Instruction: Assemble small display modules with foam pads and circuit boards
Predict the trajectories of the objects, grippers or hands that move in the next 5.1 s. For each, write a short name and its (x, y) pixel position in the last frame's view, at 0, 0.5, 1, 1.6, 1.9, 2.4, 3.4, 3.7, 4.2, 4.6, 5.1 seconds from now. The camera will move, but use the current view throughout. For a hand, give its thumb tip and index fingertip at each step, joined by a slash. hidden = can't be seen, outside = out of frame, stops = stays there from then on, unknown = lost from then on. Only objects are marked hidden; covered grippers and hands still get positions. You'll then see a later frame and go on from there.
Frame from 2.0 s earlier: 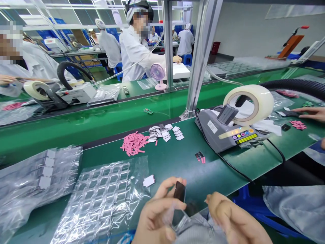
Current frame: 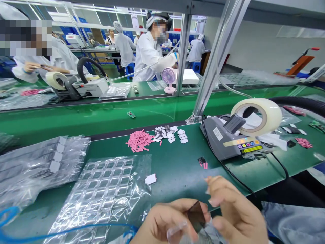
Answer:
dark LCD glass panel: (203, 218) (201, 219) (203, 215) (203, 210) (203, 212) (201, 211) (189, 195) (198, 203) (207, 201) (185, 209) (177, 189)
clear plastic display frame: (191, 233) (199, 242) (203, 239) (196, 235) (199, 239) (200, 237) (171, 202) (183, 208) (183, 203) (184, 209) (177, 190)
right hand: (214, 225)/(208, 207) (208, 205)/(208, 216) (212, 203)/(209, 213) (211, 202)/(211, 212) (209, 199)/(211, 212) (207, 198)/(203, 208) (198, 199)/(196, 203) (205, 217)/(201, 198) (212, 212)/(212, 198) (196, 220)/(201, 212) (190, 194)/(197, 185)

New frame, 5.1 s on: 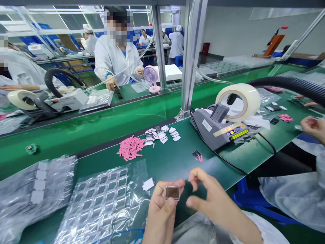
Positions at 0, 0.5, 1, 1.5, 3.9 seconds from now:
dark LCD glass panel: (172, 192) (171, 213) (176, 208) (171, 202) (178, 213)
clear plastic display frame: (172, 193) (171, 213) (176, 209) (171, 202) (178, 213)
pink foam strip: (200, 159) (199, 158) (176, 197) (168, 192) (174, 202)
left hand: (172, 196)/(173, 187) (162, 205)/(181, 193) (170, 200)/(190, 195) (165, 196)/(178, 194) (170, 205)/(181, 201)
right hand: (187, 193)/(193, 183) (201, 158)/(202, 162) (190, 192)/(188, 204) (176, 172)/(177, 174) (207, 206)/(206, 216)

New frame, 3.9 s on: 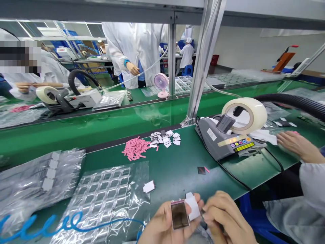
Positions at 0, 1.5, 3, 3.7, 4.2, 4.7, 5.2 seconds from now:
dark LCD glass panel: (179, 215) (183, 221) hidden hidden (212, 211) (199, 206) (193, 200)
clear plastic display frame: (179, 215) (183, 221) (184, 239) (207, 220) (212, 210) (199, 205) (193, 199)
pink foam strip: (177, 202) (185, 208) hidden hidden (218, 201) hidden hidden
white backlight plate: (192, 206) (209, 183) (184, 238) (207, 219) hidden hidden hidden
left hand: (172, 206)/(183, 203) (177, 202)/(197, 221) (176, 225)/(193, 233) unknown
right hand: (208, 213)/(206, 222) (214, 186)/(207, 173) outside/(182, 237) (213, 240)/(205, 214) (252, 151)/(250, 152) (240, 194)/(242, 198) (197, 201)/(201, 208)

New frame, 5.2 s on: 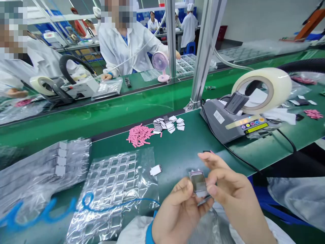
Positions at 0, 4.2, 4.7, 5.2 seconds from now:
clear plastic display frame: (199, 182) hidden hidden (177, 172)
dark LCD glass panel: (207, 152) hidden hidden (197, 187)

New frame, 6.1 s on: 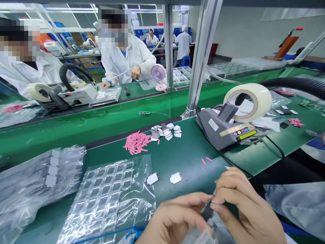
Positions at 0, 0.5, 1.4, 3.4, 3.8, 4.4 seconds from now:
dark LCD glass panel: (208, 209) (207, 203) (194, 193) hidden (192, 195) (193, 195)
clear plastic display frame: (202, 238) (205, 231) (188, 219) hidden (187, 218) (192, 224)
left hand: outside/(218, 241) outside/(211, 221) (185, 234)/(198, 213) unknown
right hand: (215, 196)/(217, 207) (214, 190)/(213, 201) (217, 201)/(217, 219) unknown

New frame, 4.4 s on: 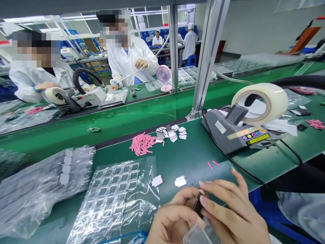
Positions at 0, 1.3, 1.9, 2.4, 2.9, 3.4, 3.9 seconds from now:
dark LCD glass panel: (199, 204) (199, 208) (198, 221) (197, 210) (202, 216) (192, 206) (197, 205)
clear plastic display frame: (197, 237) hidden (177, 242) (186, 236) (193, 239) (175, 226) (181, 219)
left hand: outside/(201, 226) (184, 242)/(197, 224) (174, 230)/(190, 228) outside/(194, 225) outside/(204, 232) (165, 221)/(185, 213) (173, 209)/(191, 209)

